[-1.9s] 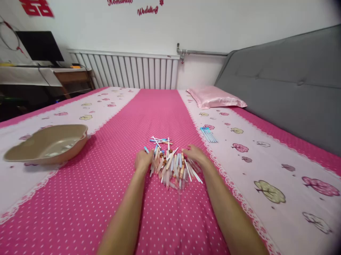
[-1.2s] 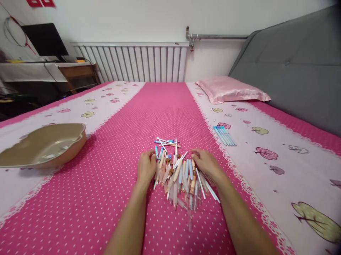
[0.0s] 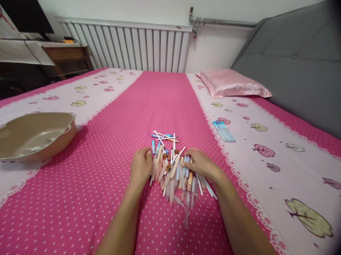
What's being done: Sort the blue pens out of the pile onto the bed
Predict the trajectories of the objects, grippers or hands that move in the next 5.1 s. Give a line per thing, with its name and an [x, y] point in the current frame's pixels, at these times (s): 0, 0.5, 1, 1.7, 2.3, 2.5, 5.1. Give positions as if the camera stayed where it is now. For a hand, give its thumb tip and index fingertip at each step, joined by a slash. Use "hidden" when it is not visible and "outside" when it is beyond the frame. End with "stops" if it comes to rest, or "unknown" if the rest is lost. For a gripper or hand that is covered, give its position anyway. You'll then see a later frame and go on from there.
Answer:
light blue pen: [187, 166] [184, 164] [185, 154] [172, 152] [147, 147] [145, 147] [150, 148]
left hand: [150, 151]/[152, 149] [150, 152]/[154, 149] [151, 151]/[154, 148] [174, 157]/[174, 145] [147, 150]/[152, 147] [144, 151]/[150, 150] [149, 151]/[154, 151]
right hand: [182, 164]/[184, 159] [182, 164]/[184, 155] [185, 149]/[185, 142] [175, 149]/[171, 142] [201, 167]/[202, 164] [200, 174]/[205, 164] [195, 158]/[196, 166]

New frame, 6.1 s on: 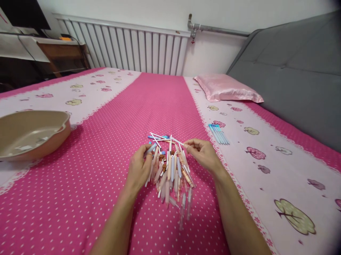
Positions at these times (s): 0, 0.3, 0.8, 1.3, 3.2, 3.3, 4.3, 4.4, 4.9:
light blue pen: [151, 149] [151, 148] [155, 150] [161, 153] [149, 149] [149, 147] [167, 152] [168, 152] [172, 150]
white pen refill: [179, 142] [176, 146] [171, 149] [173, 149] hidden hidden hidden hidden hidden
left hand: [150, 153]/[155, 149] [149, 153]/[154, 148] [151, 154]/[157, 149] [159, 156]/[163, 153] [152, 151]/[150, 155] [154, 148]/[153, 149] [170, 157]/[169, 161] [170, 158]/[170, 162] [172, 159]/[173, 162]
right hand: [185, 146]/[183, 147] [184, 146]/[181, 148] [183, 148]/[180, 150] [183, 146]/[178, 147] [173, 149]/[173, 136] [172, 150]/[172, 138] [182, 138]/[179, 138] [181, 139]/[178, 138] [176, 143]/[171, 141]

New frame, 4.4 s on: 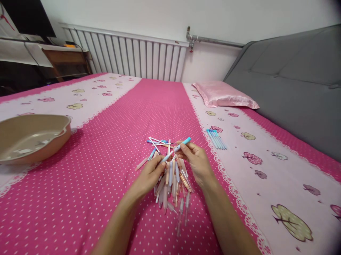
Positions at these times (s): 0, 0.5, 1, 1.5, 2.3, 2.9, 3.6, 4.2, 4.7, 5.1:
light blue pen: [167, 157] [171, 154] [172, 154] [171, 155] [172, 154] stops
blue gradient pen barrel: [182, 145] [179, 146] [178, 146] [177, 147] stops
left hand: [169, 162]/[169, 166] [171, 163]/[172, 166] [172, 163]/[170, 170] [173, 163]/[170, 172] [172, 163]/[171, 173] [174, 166]/[174, 172] [175, 167]/[180, 170] [178, 168]/[183, 170] stops
right hand: [180, 144]/[176, 143] [175, 148]/[170, 146] [173, 151]/[170, 146] [172, 152]/[168, 146] [171, 156]/[169, 151] [171, 155]/[173, 156] [173, 156]/[171, 147] [171, 159]/[170, 149] [174, 158]/[167, 146] [172, 160]/[169, 149]

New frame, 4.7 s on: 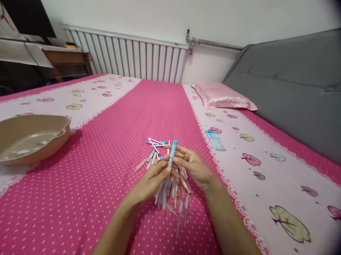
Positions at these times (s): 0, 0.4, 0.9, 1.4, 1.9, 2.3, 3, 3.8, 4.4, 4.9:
light blue pen: [172, 154] [173, 156] [173, 155] [174, 155] [174, 155] [170, 154] [138, 143] [140, 144] [145, 144] [165, 151]
blue gradient pen barrel: [174, 147] [175, 149] [175, 148] [176, 148] [175, 148] [171, 146] [137, 137] [141, 138] [145, 138] [166, 145]
small blue pen topper: hidden hidden hidden hidden hidden hidden hidden [163, 147] [187, 156] [185, 163]
left hand: [176, 169]/[181, 173] [178, 170]/[183, 172] [177, 170]/[184, 174] [179, 170]/[183, 174] [178, 168]/[175, 170] [174, 165]/[170, 168] [144, 152]/[145, 154] [145, 153]/[147, 155] [148, 154]/[150, 156] [168, 163]/[168, 168]
right hand: [173, 159]/[166, 148] [172, 161]/[168, 150] [175, 158]/[169, 145] [174, 159]/[169, 148] [173, 159]/[170, 148] [173, 157]/[171, 144] [174, 149]/[170, 141] [164, 148]/[161, 148] [189, 156]/[185, 154] [191, 167]/[187, 163]

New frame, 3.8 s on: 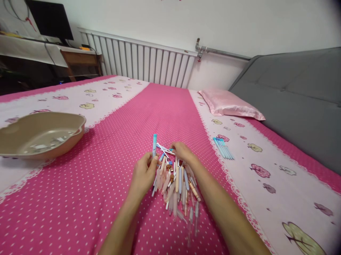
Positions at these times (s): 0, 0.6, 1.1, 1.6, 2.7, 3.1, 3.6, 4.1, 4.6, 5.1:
light blue pen: [155, 147] [159, 147] [178, 156] [182, 158] [182, 158] [189, 163] [194, 163] [193, 162] stops
blue gradient pen barrel: [155, 141] [159, 141] [180, 149] [184, 152] [184, 152] [193, 158] [199, 158] [197, 157] stops
small blue pen topper: [172, 150] [197, 162] [195, 168] [195, 169] [196, 164] [206, 152] [206, 152] [202, 151] stops
left hand: [159, 156]/[160, 158] [162, 157]/[163, 159] [181, 167]/[181, 172] [182, 170]/[183, 175] [182, 169]/[182, 175] [187, 173]/[187, 177] [188, 174]/[189, 178] [189, 174]/[188, 180] [191, 173]/[188, 173] [191, 174]/[186, 171]
right hand: [173, 152]/[170, 151] [200, 161]/[195, 160] [200, 173]/[197, 168] [199, 171]/[197, 171] [197, 165]/[193, 166] [210, 152]/[203, 148] [209, 154]/[203, 149] [202, 157]/[199, 145] [203, 152]/[198, 148] [202, 152]/[196, 149]

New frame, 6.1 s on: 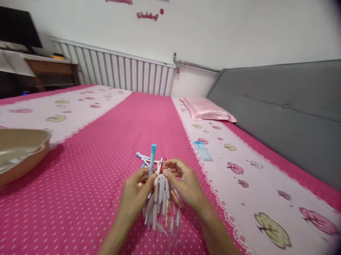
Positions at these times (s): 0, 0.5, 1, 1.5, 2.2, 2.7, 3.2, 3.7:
light blue pen: [152, 161] [142, 161] [143, 161] [186, 142] [214, 145] [210, 149] [207, 150] [207, 150]
blue gradient pen barrel: [153, 154] [141, 154] [141, 154] [187, 133] [213, 141] [207, 144] [205, 145] [204, 145]
small blue pen topper: [154, 147] [140, 144] [140, 144] [188, 125] [212, 136] [205, 141] stops
left hand: [157, 175]/[157, 173] [150, 173]/[149, 173] [150, 173]/[148, 170] [148, 169]/[144, 167] [146, 168]/[141, 167] stops
right hand: [164, 172]/[164, 165] [143, 189]/[146, 185] [142, 187]/[145, 184] [183, 157]/[186, 156] [218, 155]/[219, 155] [215, 155]/[217, 155] stops

